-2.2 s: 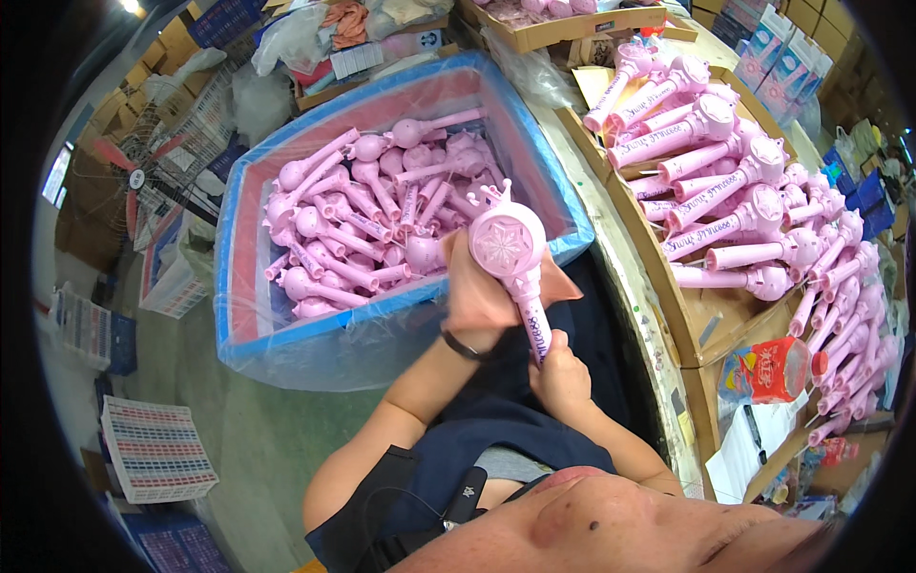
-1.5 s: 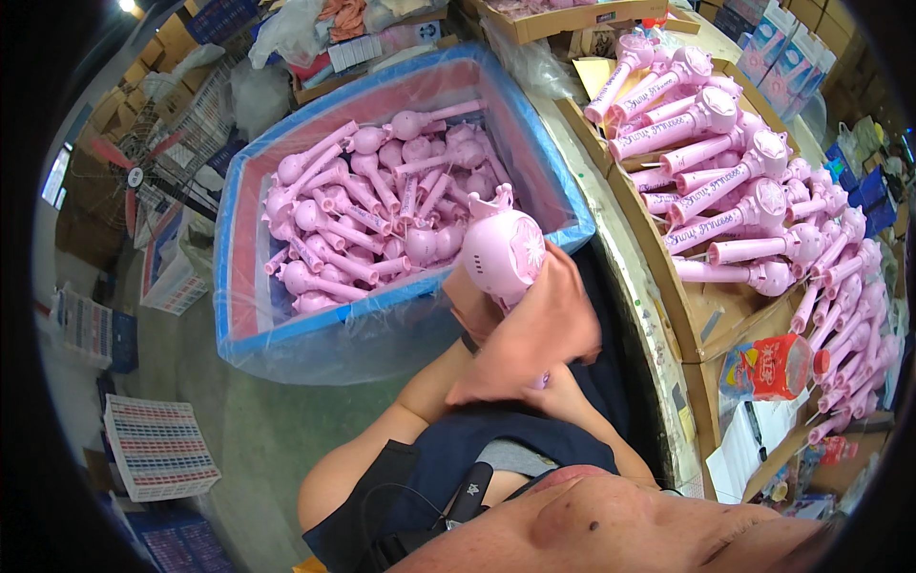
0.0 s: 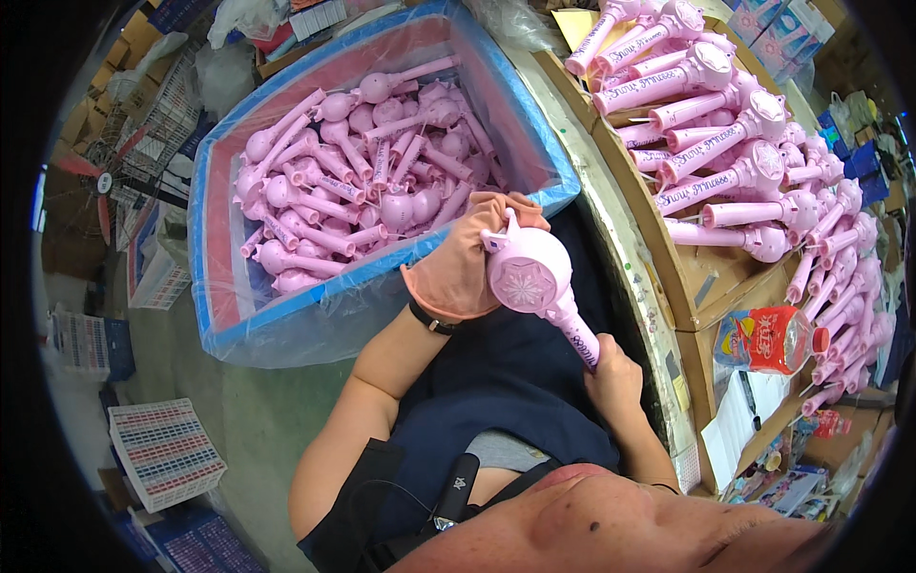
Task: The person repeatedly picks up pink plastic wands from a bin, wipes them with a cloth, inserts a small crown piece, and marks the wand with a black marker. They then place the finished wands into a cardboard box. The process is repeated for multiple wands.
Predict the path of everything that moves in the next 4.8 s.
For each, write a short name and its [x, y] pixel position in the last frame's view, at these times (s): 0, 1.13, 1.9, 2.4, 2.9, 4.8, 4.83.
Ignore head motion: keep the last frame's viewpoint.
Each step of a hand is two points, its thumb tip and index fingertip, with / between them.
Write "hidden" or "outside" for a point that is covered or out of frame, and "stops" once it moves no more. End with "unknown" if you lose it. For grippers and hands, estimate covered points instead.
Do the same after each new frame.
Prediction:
pink plastic wand: [555, 304] [516, 231] [632, 213] [622, 214] [616, 212] [626, 227] [621, 225]
peach wiping cloth: [461, 265] [511, 286] [524, 346] [527, 345] [524, 333] [517, 286] [513, 281]
left hand: [499, 211]/[516, 213] [553, 267]/[549, 243] [571, 331]/[577, 316] [566, 315]/[569, 292] [542, 288]/[556, 292] [508, 222]/[581, 242] [500, 218]/[571, 230]
right hand: [587, 364]/[598, 346] [514, 327]/[539, 290] [705, 183]/[636, 133] [684, 193]/[615, 159] [654, 205]/[603, 183] [650, 216]/[629, 197] [639, 218]/[632, 200]

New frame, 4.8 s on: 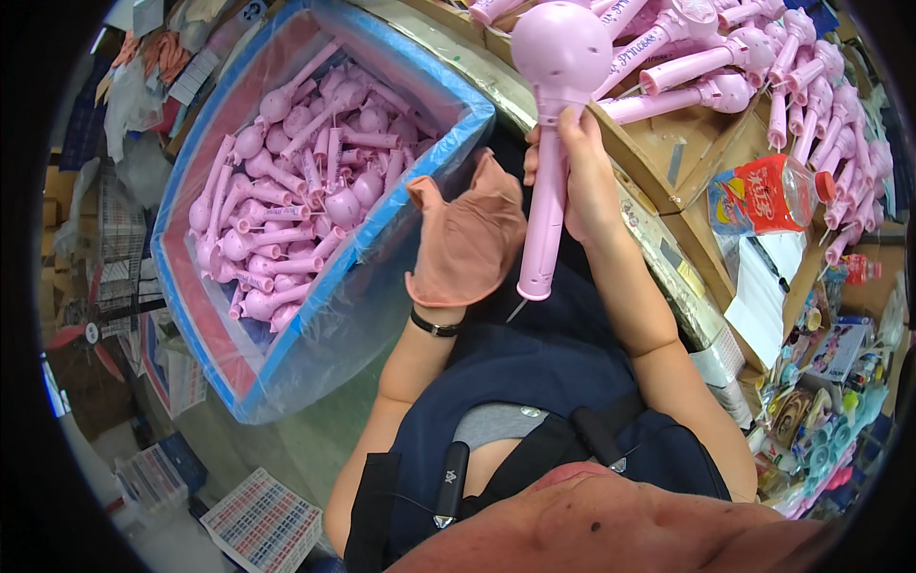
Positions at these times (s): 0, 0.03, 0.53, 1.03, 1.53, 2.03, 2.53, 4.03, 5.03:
pink plastic wand: [554, 129] [548, 129] [553, 127] [560, 132] [549, 136] [572, 165] [627, 181] [634, 199] [635, 208]
peach wiping cloth: [465, 236] [459, 234] [461, 246] [456, 251] [438, 257] [441, 261] [535, 281] [549, 283] [540, 293]
small yellow-handled knife: [684, 264] [684, 264] [684, 264] [684, 264] [684, 264] [684, 264] [684, 264] [658, 244] [625, 273]
left hand: [428, 177]/[514, 164] [418, 177]/[498, 156] [415, 185]/[501, 158] [409, 192]/[491, 166] [396, 202]/[471, 168] [472, 223]/[451, 176] [598, 306]/[587, 270] [622, 268]/[615, 269] [602, 321]/[592, 278]
right hand: [573, 107]/[547, 96] [561, 114]/[552, 98] [570, 125]/[585, 78] [560, 82]/[546, 82] [548, 83]/[552, 88] [557, 137]/[541, 164] [654, 270]/[667, 250] [653, 260]/[663, 243] [636, 285]/[635, 272]

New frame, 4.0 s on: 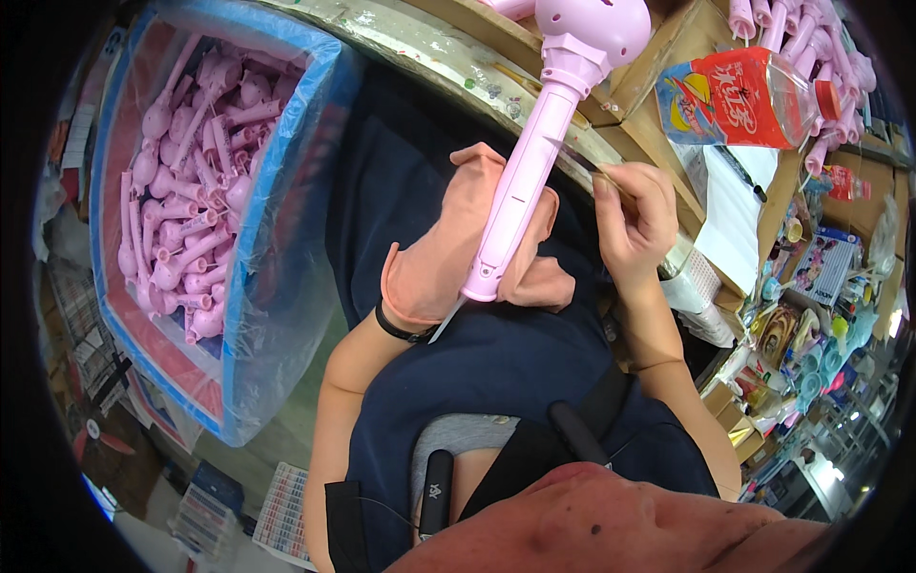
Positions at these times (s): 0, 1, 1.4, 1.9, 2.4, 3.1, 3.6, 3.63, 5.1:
pink plastic wand: [551, 115] [558, 123] [561, 121] [561, 120] [553, 116] [468, 99] [435, 168] [435, 175] [335, 190]
peach wiping cloth: [455, 246] [454, 250] [455, 250] [455, 249] [450, 243] [375, 254] [285, 203] [290, 210] [307, 237]
small yellow-handled knife: [594, 170] [550, 220] [563, 215] [565, 208] [638, 191] hidden hidden hidden hidden
left hand: [548, 210]/[540, 210] [538, 270]/[516, 219] [529, 240]/[518, 223] [525, 246]/[521, 224] [538, 255]/[519, 216] [395, 183]/[462, 188] [297, 116]/[319, 81] [289, 119]/[323, 88] [230, 174]/[310, 105]
right hand: [591, 189]/[601, 167] [571, 228]/[565, 216] [579, 221]/[575, 209] [579, 215]/[578, 204] [633, 195]/[635, 183] [434, 135]/[433, 108] [435, 228]/[441, 204] [437, 239]/[444, 213] [485, 201]/[490, 183]

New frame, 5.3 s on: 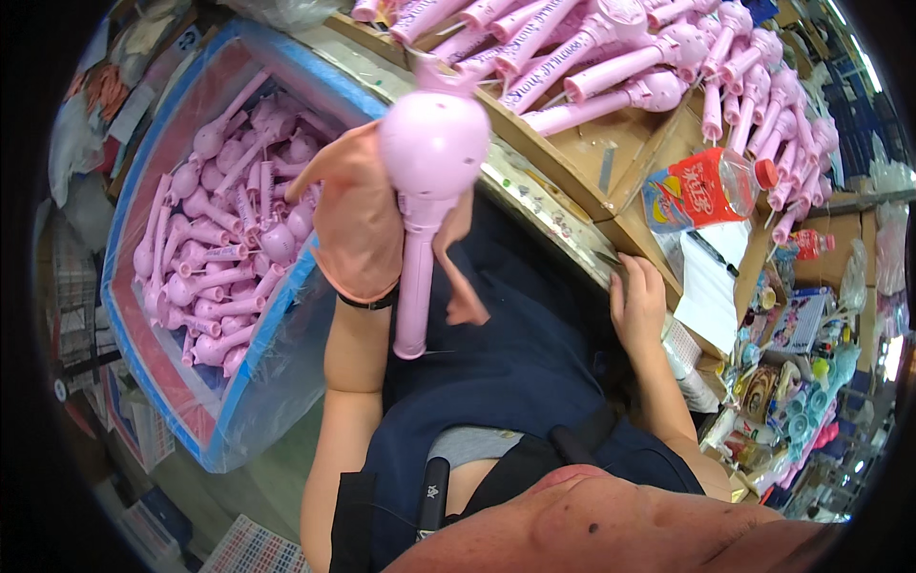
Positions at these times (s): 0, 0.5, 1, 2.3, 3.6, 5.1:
pink plastic wand: [422, 215] [526, 249] [548, 249] [544, 245] [423, 193] [480, 250]
peach wiping cloth: [365, 215] [491, 241] [518, 240] [512, 239] [465, 177] [389, 239]
small yellow-handled knife: [618, 265] [631, 276] [600, 200] [607, 197] [624, 271] [624, 271]
left hand: [373, 158]/[422, 152] [522, 178]/[561, 209] [553, 185]/[569, 191] [531, 177]/[572, 185] [465, 170]/[478, 165] [447, 201]/[434, 167]
right hand: [612, 273]/[619, 257] [632, 276]/[633, 267] [594, 220]/[605, 207] [600, 205]/[611, 196] [463, 235]/[493, 196] [538, 327]/[533, 285]

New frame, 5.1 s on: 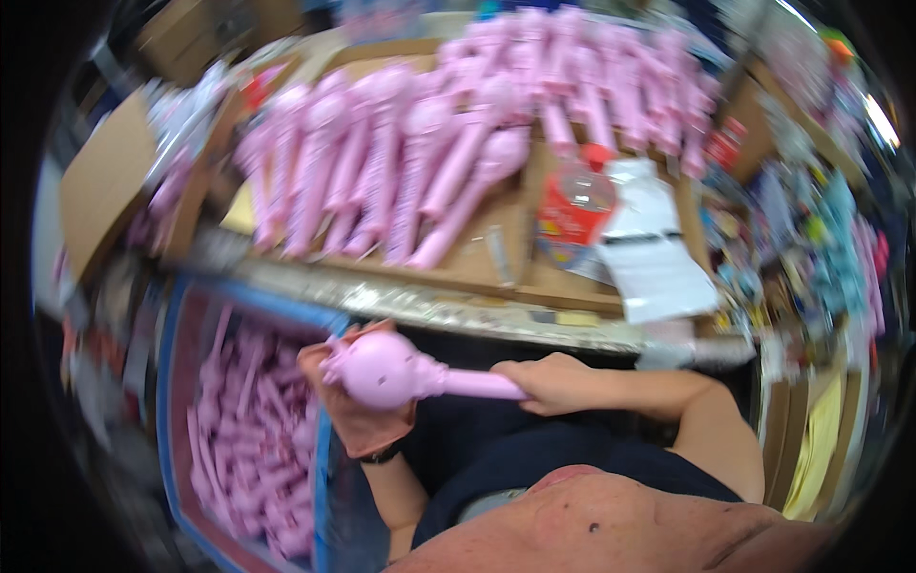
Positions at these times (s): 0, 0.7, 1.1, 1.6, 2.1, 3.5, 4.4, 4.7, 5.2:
pink plastic wand: [429, 378] [338, 304] [263, 131] [254, 163] stops
pink plastic wand: hidden [251, 375] [251, 375] [251, 375] [270, 370] [403, 379] [343, 376] [346, 406] [435, 389]
peach wiping cloth: [358, 404] [295, 416] [269, 515] [251, 520] [250, 512] [314, 430] [359, 405] [341, 388] [332, 407]
left hand: [380, 359]/[361, 340] [262, 418]/[271, 396] [240, 516]/[227, 504] [248, 492]/[236, 491] [256, 484]/[250, 484] [327, 383]/[322, 366] [300, 376]/[307, 354] [315, 377]/[299, 358] [320, 365]/[343, 351]
right hand: [522, 405]/[497, 377] [404, 371]/[395, 329] [268, 166]/[281, 135] [253, 375]/[250, 372] [258, 380]/[264, 378] [456, 407]/[454, 389] [423, 418]/[423, 396] [424, 465]/[413, 450] [503, 414]/[498, 391]

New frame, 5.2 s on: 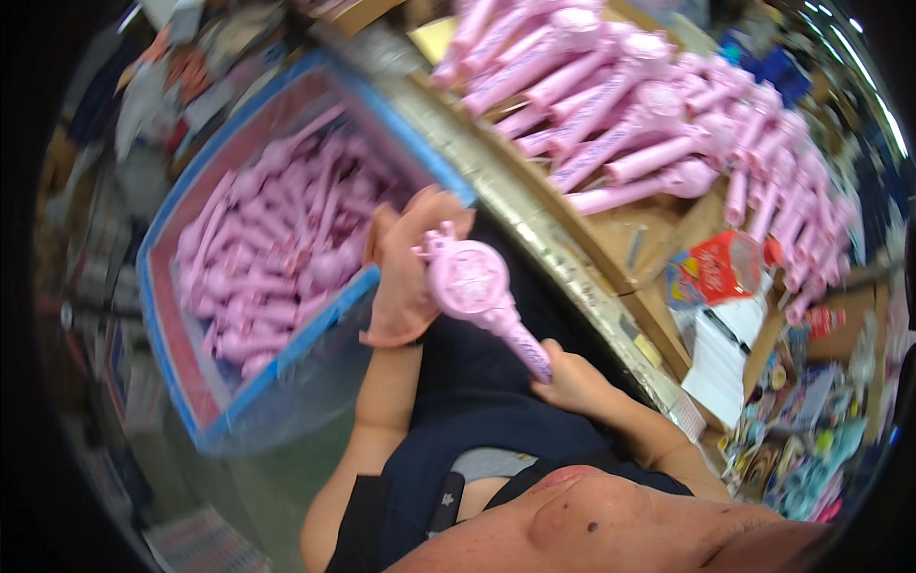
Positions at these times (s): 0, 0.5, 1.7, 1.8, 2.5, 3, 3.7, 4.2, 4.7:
pink plastic wand: [498, 315] [520, 328] [492, 277] [490, 273] [462, 242] [548, 200] [542, 233] [541, 231] [521, 281]
peach wiping cloth: [409, 265] [425, 272] [462, 307] [466, 306] [444, 284] [497, 357] [482, 365] [462, 344] [457, 355]
left hand: [433, 220]/[461, 223] [461, 233]/[485, 249] [494, 247]/[501, 221] [499, 247]/[508, 224] [499, 255]/[501, 249] [536, 346]/[538, 337] [519, 316]/[518, 349] [512, 317]/[525, 337] [490, 316]/[495, 304]
right hand: [531, 378]/[542, 356] [550, 393]/[565, 371] [512, 369]/[518, 356] [507, 369]/[509, 359] [514, 285]/[515, 258] [618, 150]/[543, 121] [621, 174]/[538, 151] [611, 188]/[535, 179] [516, 289]/[497, 246]

